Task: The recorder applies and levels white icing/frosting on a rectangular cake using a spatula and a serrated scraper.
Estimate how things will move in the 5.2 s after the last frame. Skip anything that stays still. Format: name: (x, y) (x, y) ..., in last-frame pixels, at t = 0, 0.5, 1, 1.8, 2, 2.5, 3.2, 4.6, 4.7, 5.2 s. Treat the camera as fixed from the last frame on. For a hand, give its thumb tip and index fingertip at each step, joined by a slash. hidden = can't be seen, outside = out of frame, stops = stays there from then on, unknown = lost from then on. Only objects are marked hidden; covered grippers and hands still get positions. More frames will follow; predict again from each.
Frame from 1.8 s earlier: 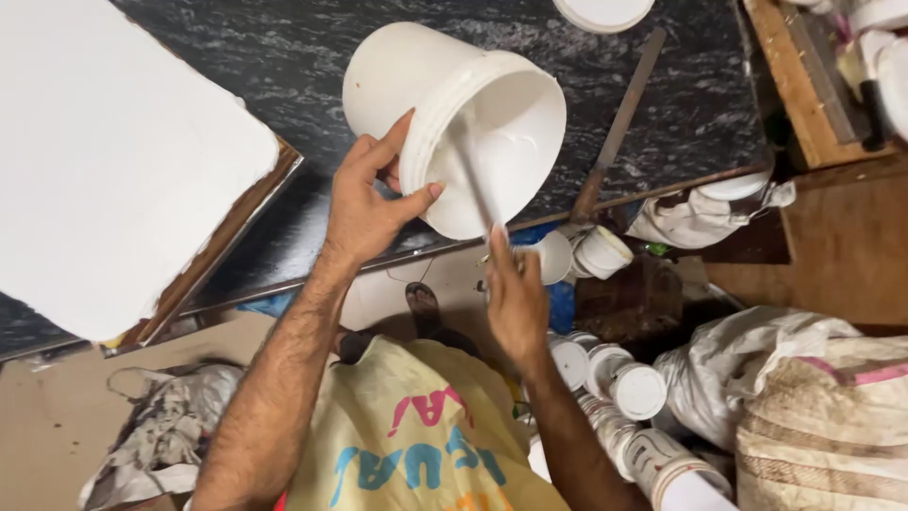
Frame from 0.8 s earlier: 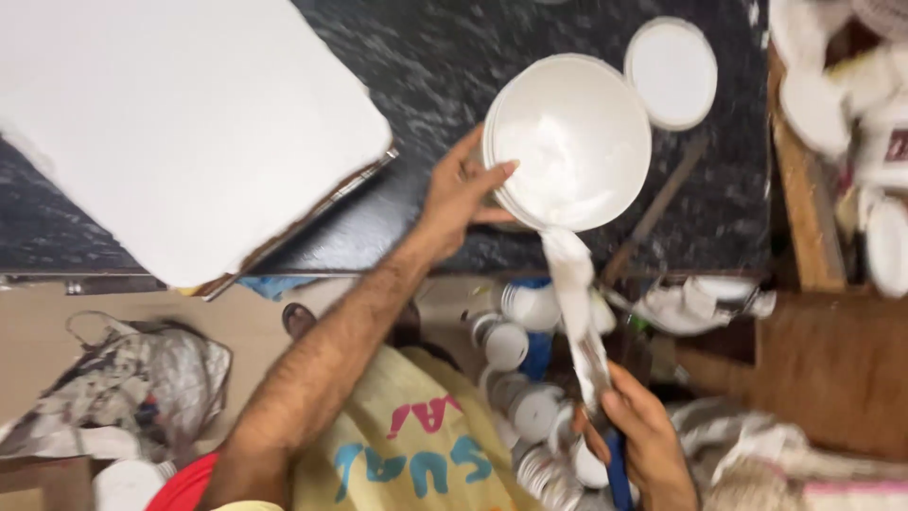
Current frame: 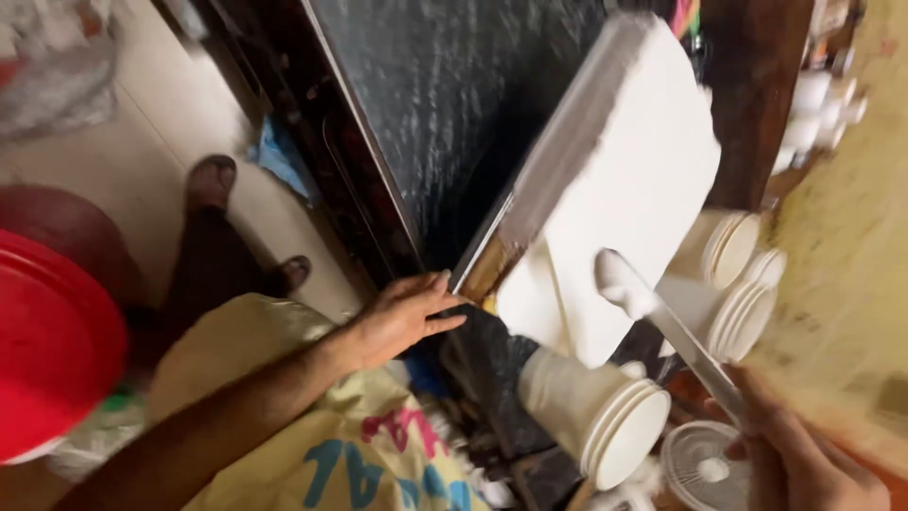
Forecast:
white plastic icing bucket: (596, 412) (596, 412) (596, 412) (596, 412) (596, 412) (596, 412) (596, 412) (572, 342) (570, 338) (551, 348)
blue-handled metal icing spatula: (717, 380) (630, 290) (603, 305) (588, 303) (584, 303) (591, 372) (635, 441) (557, 424) (534, 433) (548, 488)
rectangular white-iced cake on board: (603, 199) (620, 228) (624, 201) (599, 212) (598, 221) (598, 195) (527, 144) stops
left hand: (445, 298)/(457, 294) (459, 258)/(473, 272) (463, 241)/(476, 257) (463, 206)/(480, 228) (468, 192)/(482, 216) (461, 113)/(476, 137) (477, 351)/(470, 356) (623, 410)/(610, 372) (624, 407)/(610, 369) (597, 430)/(603, 383)
right hand: (732, 430)/(729, 372) (660, 323)/(628, 285) (648, 339)/(621, 301) unknown

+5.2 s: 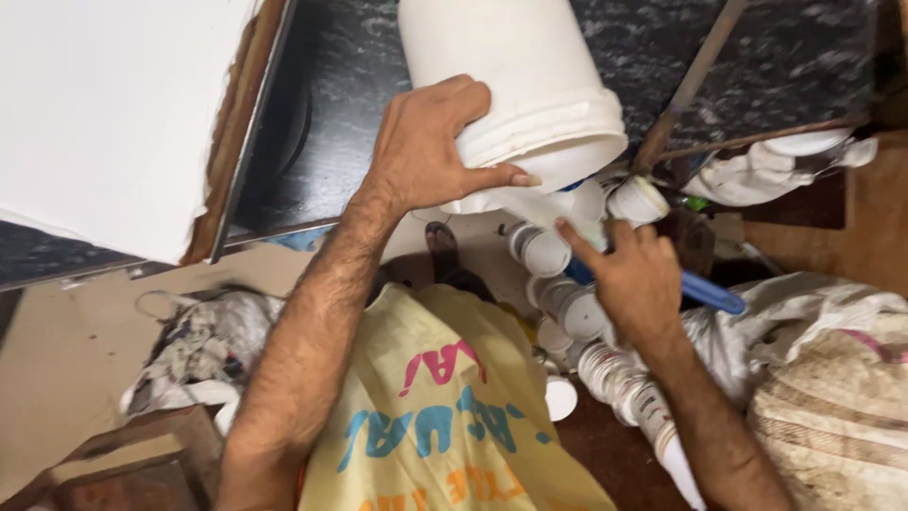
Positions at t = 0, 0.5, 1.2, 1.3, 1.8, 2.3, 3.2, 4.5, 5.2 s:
white plastic icing bucket: (508, 85) (513, 61) (617, 70) stops
blue-handled metal icing spatula: (610, 248) (538, 319) (479, 205) (346, 202) outside outside outside (95, 303) outside
rectangular white-iced cake on board: (113, 99) (113, 99) (141, 88) (132, 60) (92, 30) (99, 22) (125, 51) (141, 10) (229, 32)
left hand: (528, 183)/(470, 131) (454, 95)/(421, 99) (233, 340)/(220, 295) (210, 321)/(217, 286) (166, 276)/(176, 262) (167, 258)/(188, 243) (182, 271)/(198, 261) (161, 255)/(178, 249) (152, 258)/(174, 245)
right hand: (613, 262)/(563, 227) (553, 355)/(531, 321) (521, 275)/(489, 209) (395, 266)/(357, 185) outside outside outside (67, 337)/(93, 300) outside

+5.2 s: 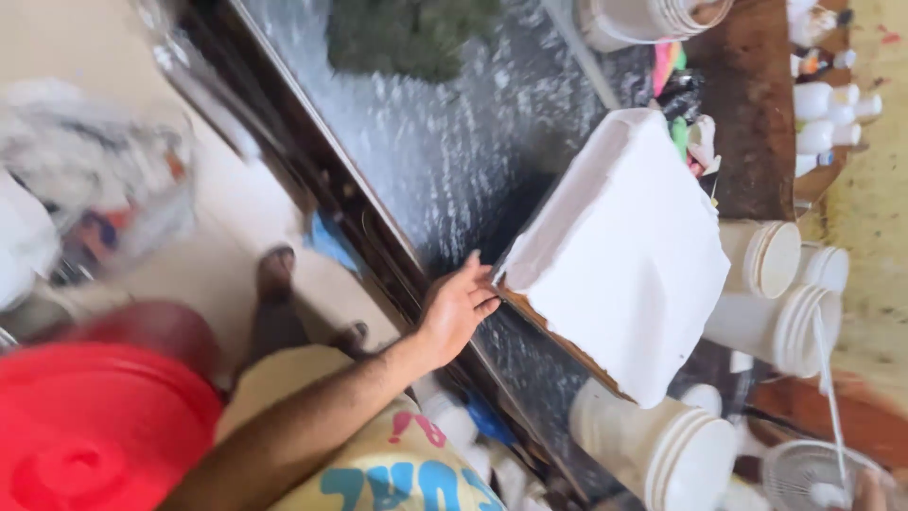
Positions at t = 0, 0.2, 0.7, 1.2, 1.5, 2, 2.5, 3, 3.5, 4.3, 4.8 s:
white plastic icing bucket: (653, 443) (653, 443) (671, 360) (649, 417) (658, 415) (620, 420) stops
blue-handled metal icing spatula: (834, 419) (794, 477) outside outside outside (668, 504) (686, 300) (628, 240) (591, 198) (606, 351) (616, 495)
rectangular white-iced cake on board: (624, 255) (583, 164) (583, 164) (583, 164) (583, 164) (583, 164) (630, 207) (647, 177) (636, 180) (629, 209) (562, 208)
left hand: (472, 259)/(490, 272) (516, 294)/(530, 300) (722, 402)/(720, 359) (708, 475)/(740, 454) (723, 440)/(731, 399) (517, 322)/(519, 298) (454, 219)/(484, 228) (472, 198)/(486, 205) (466, 190)/(483, 209) (474, 151)/(485, 175) (418, 169)/(446, 173)

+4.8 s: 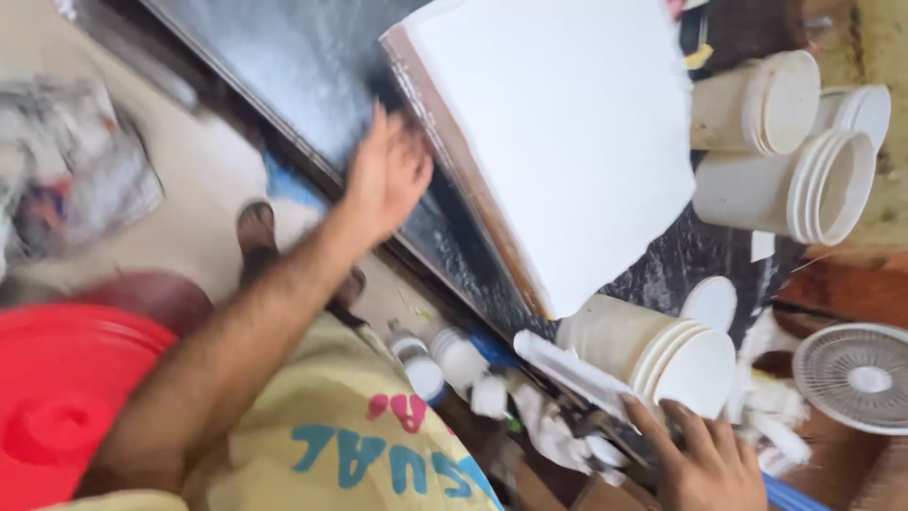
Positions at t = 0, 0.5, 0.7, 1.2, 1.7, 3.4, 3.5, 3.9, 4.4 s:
white plastic icing bucket: (650, 358) (650, 358) (615, 329) (619, 327) (617, 319) (653, 354) stops
blue-handled metal icing spatula: (638, 412) (686, 419) outside (636, 467) (638, 411) hidden hidden (720, 216) outside
rectangular white-iced cake on board: (553, 135) (485, 77) (485, 77) (485, 77) (485, 77) (500, 124) (505, 134) (541, 138) (575, 126)
left hand: (379, 116)/(414, 117) (616, 334)/(597, 343) (684, 332)/(651, 321) (712, 417)/(701, 377) (690, 363)/(664, 336) (479, 313)/(499, 304) (432, 277)/(456, 277) (405, 246)/(421, 254) (432, 220)/(443, 233)
right hand: (657, 467)/(636, 403) (669, 455)/(688, 430) outside/(667, 509) (627, 459)/(649, 423) (619, 425)/(632, 405) unknown

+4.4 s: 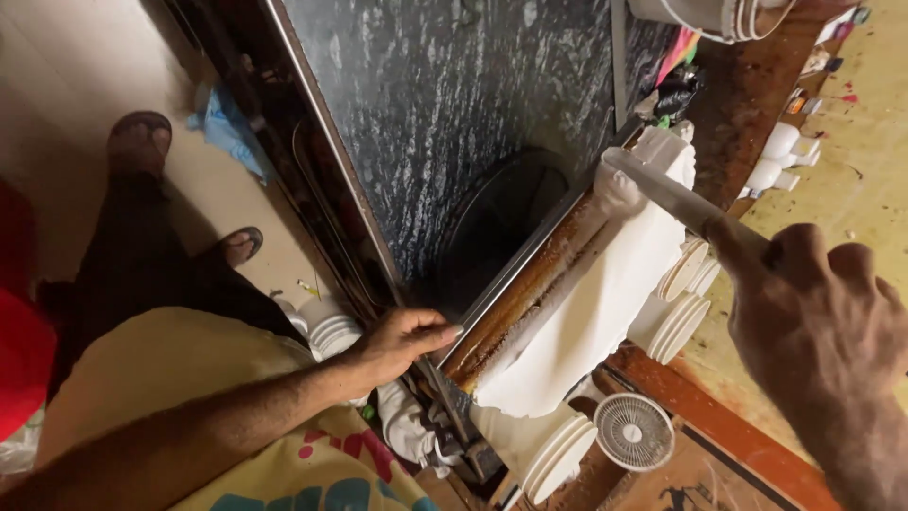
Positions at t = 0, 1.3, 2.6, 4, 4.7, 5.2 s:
white plastic icing bucket: (536, 447) (536, 447) (536, 447) (556, 382) (530, 391) (524, 397)
blue-handled metal icing spatula: (717, 223) (658, 348) (740, 224) hidden (515, 477) (559, 454)
rectangular white-iced cake on board: (582, 277) (621, 269) (574, 274) (512, 157) stops
left hand: (452, 336)/(451, 344) (474, 317)/(476, 320) (447, 319)/(444, 333) (567, 421)/(568, 372) (581, 474)/(609, 458) (564, 439)/(561, 411)
right hand: (740, 270)/(711, 220) (687, 386)/(650, 326) (729, 230)/(707, 197) unknown

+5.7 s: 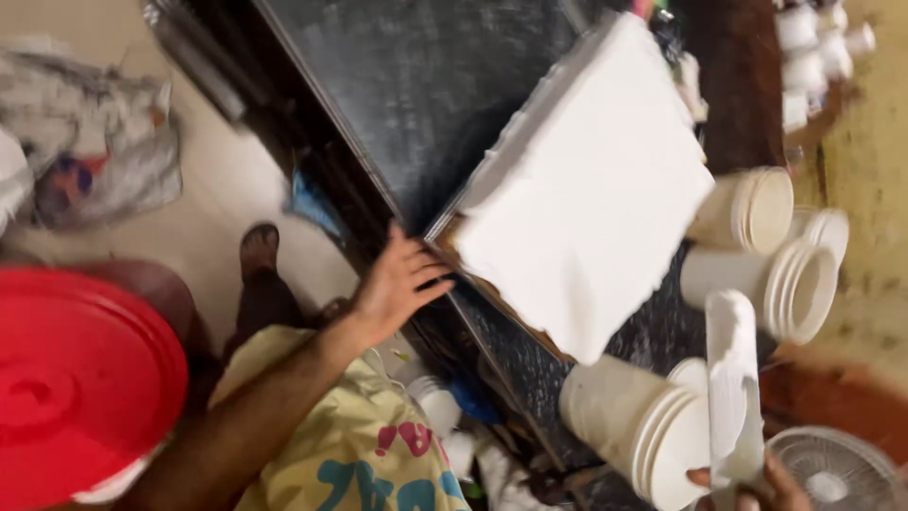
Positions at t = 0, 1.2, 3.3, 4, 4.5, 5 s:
white plastic icing bucket: (641, 429) (641, 429) (641, 429) (590, 385) (599, 355) (591, 363)
blue-handled metal icing spatula: (735, 419) (624, 206) hidden outside (569, 466) (591, 450)
rectangular white-iced cake on board: (582, 192) (628, 167) (581, 186) (681, 254) stops
left hand: (402, 228)/(425, 241) (475, 191)/(497, 207) (471, 297)/(480, 311) (691, 412)/(676, 386) (678, 449)/(672, 415) (676, 426)/(660, 398)
right hand: (845, 439)/(814, 420) (673, 234)/(626, 201) unknown

